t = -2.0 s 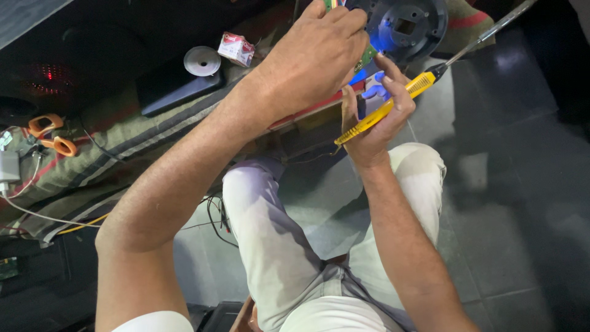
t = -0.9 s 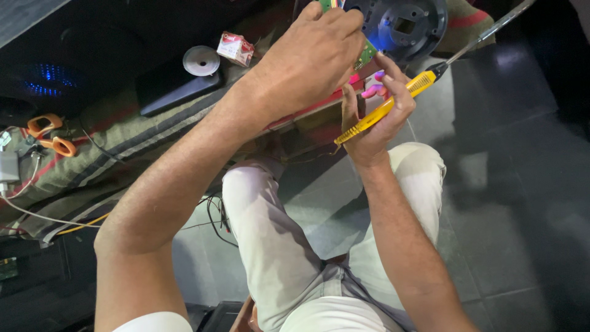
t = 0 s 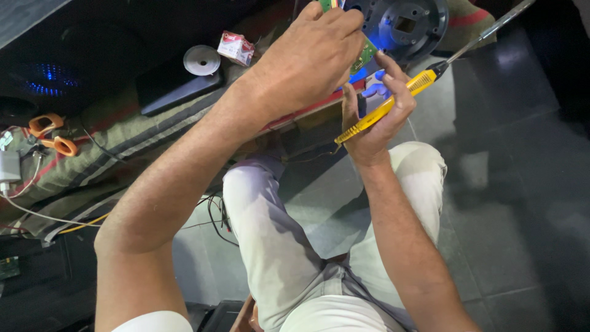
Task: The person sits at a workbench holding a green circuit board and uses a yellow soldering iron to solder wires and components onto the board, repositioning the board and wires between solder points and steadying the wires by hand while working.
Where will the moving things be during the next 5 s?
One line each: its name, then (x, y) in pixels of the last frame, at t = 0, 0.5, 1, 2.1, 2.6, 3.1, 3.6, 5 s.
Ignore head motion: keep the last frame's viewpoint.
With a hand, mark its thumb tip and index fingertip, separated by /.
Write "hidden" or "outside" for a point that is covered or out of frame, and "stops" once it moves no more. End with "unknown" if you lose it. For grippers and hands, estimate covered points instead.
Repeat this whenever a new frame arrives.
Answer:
yellow soldering iron: (418, 84) (418, 84) (418, 85) (412, 90) (413, 90) (408, 87) (425, 54) (433, 43)
green circuit board with wires: (361, 48) (362, 48) (359, 49) (336, 36) (337, 36) (344, 34) (336, 30) (323, 16)
left hand: (350, 64)/(343, 50) (347, 67)/(343, 50) (352, 60)/(347, 53) (321, 86)/(327, 61) (330, 74)/(337, 61) (328, 52)/(332, 39) (328, 44)/(328, 18) (357, 48)/outside
right hand: (343, 84)/(384, 80) (344, 84)/(385, 80) (345, 85)/(386, 80) (352, 83)/(378, 87) (356, 87)/(378, 89) (345, 84)/(372, 83) (368, 57)/(389, 52) (377, 48)/(400, 39)

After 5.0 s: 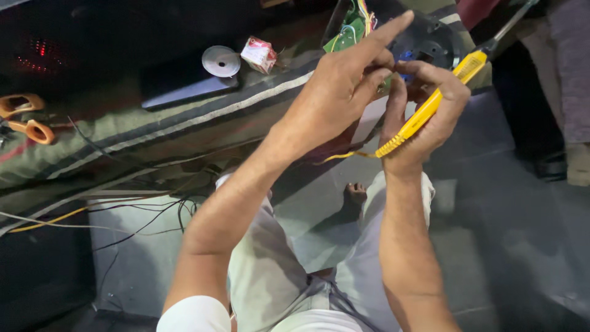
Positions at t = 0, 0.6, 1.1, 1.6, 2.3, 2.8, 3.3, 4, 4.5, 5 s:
yellow soldering iron: (454, 81) (462, 85) (461, 89) (443, 118) (433, 119) stops
green circuit board with wires: (355, 41) (370, 57) (376, 78) (381, 86) stops
left hand: (384, 75)/(401, 29) (388, 78)/(408, 46) (383, 72)/(389, 59) (375, 80)/(376, 75) (373, 85)/(374, 77) stops
right hand: (399, 78)/(425, 73) (411, 73)/(433, 76) (414, 74)/(434, 78) (384, 106)/(416, 107) (360, 108)/(406, 111) stops

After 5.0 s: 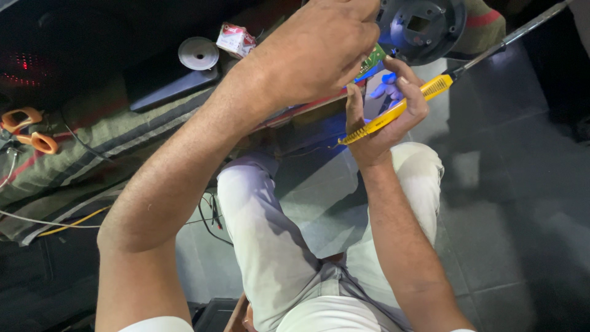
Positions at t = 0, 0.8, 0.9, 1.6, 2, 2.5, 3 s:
yellow soldering iron: (431, 89) (430, 89) (430, 89) (435, 90) (414, 112) (426, 80) (431, 76)
green circuit board with wires: (371, 59) (370, 59) (370, 59) (366, 50) (334, 36) (336, 39) (340, 38)
left hand: (360, 59)/(359, 49) (364, 62)/(359, 49) (363, 62)/(358, 49) (365, 52)/(370, 23) (259, 130)/(264, 119) (327, 73)/(339, 66) (362, 59)/(373, 40)
right hand: (351, 86)/(397, 83) (349, 84)/(400, 81) (350, 84)/(399, 82) (359, 82)/(415, 71) (360, 90)/(395, 91) (348, 82)/(399, 63) (346, 82)/(400, 68)

